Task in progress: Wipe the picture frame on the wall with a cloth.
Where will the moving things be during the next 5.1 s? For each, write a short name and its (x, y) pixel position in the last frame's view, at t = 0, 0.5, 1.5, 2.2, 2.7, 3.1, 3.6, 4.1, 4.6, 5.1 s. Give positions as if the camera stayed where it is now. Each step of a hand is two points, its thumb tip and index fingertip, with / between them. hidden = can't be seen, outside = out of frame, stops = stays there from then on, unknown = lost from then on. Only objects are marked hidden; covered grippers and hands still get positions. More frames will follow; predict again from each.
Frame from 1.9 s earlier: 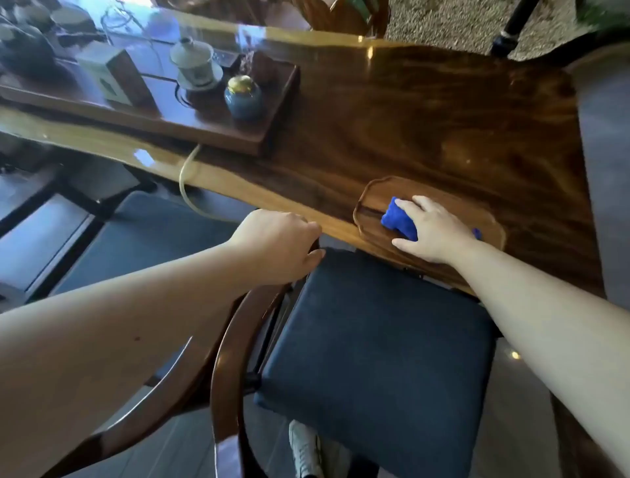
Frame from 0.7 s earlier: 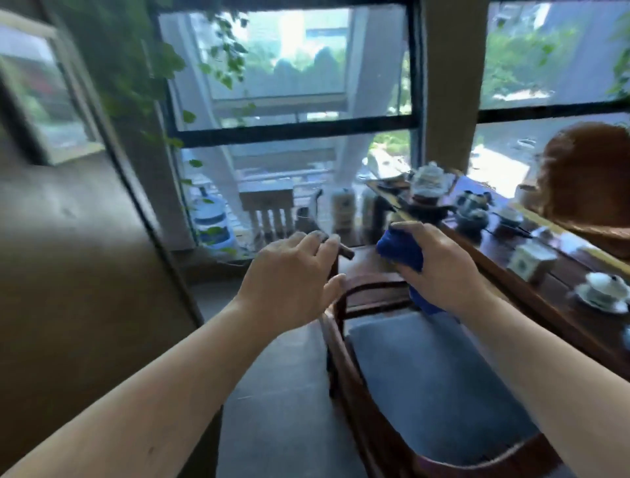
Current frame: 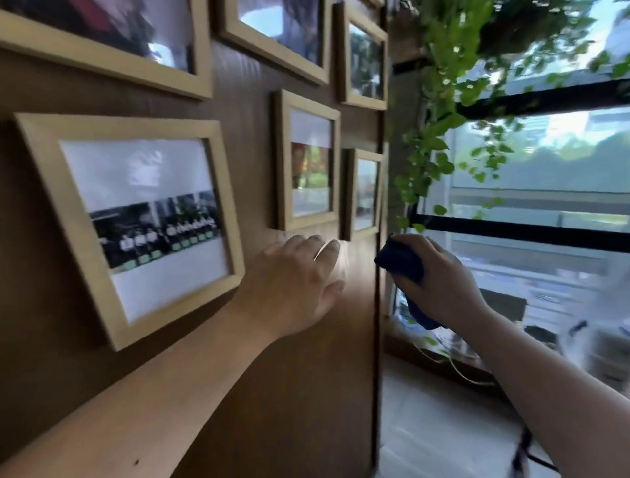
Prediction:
blue cloth: (405, 268) (271, 213) outside outside outside (118, 18) (193, 26) (281, 31) (307, 19) outside
left hand: (338, 284)/(324, 250) (173, 231)/(150, 176) outside outside outside outside outside outside (249, 28)/outside (266, 22)/outside
right hand: (393, 273)/(392, 238) (251, 217)/(250, 167) outside outside outside (118, 39)/outside (189, 32)/outside (274, 30)/outside (303, 16)/outside outside

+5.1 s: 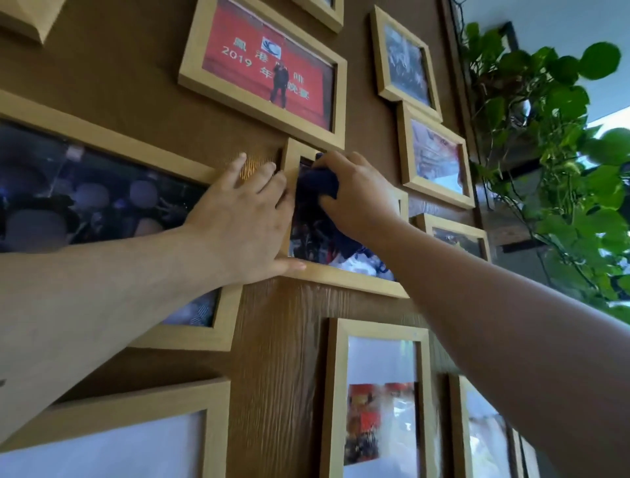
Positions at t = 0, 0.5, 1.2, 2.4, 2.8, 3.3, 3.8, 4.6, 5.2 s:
blue cloth: (323, 193) (395, 228) (400, 245) (441, 314) (396, 380) (369, 375) (400, 394) outside (424, 449)
left hand: (311, 259)/(292, 181) (312, 263)/(297, 182) (309, 264)/(294, 184) (326, 271)/(323, 215) (364, 382)/(357, 309) (358, 403)/(361, 308) (360, 410)/(359, 312) (352, 411)/(353, 313) (349, 424)/(343, 334)
right hand: (322, 194)/(316, 162) (390, 225)/(389, 202) (393, 246)/(385, 220) (433, 312)/(427, 287) (389, 388)/(383, 353) (356, 375)/(356, 343) (386, 396)/(394, 356) outside/(369, 470) (416, 464)/(415, 418)

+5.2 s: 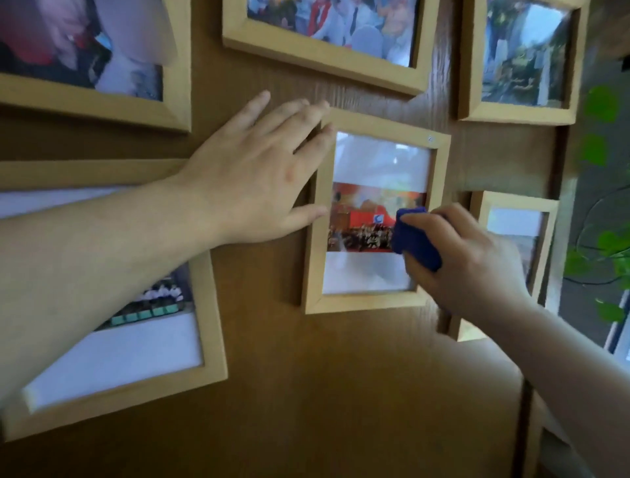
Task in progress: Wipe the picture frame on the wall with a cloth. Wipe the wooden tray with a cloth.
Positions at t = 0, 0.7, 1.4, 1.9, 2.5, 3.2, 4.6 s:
blue cloth: (415, 240) (141, 260) (87, 256) (74, 346) (40, 388) (182, 365) hidden
left hand: (325, 205)/(325, 119) outside (7, 320)/outside (3, 323)/outside (6, 326)/outside outside unknown
right hand: (404, 252)/(411, 214) (117, 259)/(132, 196) (67, 254)/(85, 208) (70, 367)/(70, 319) (25, 412)/(36, 361) (170, 363)/(182, 311) unknown

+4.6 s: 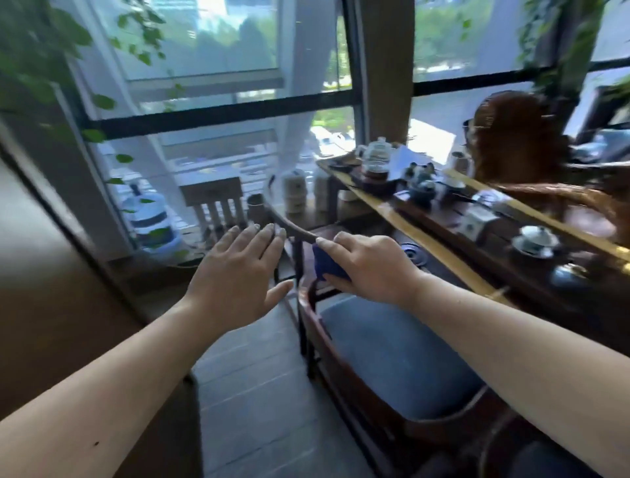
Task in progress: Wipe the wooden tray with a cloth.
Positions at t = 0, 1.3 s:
blue cloth: (327, 263) outside
left hand: (289, 282)/(273, 236) outside
right hand: (327, 275)/(324, 241) outside

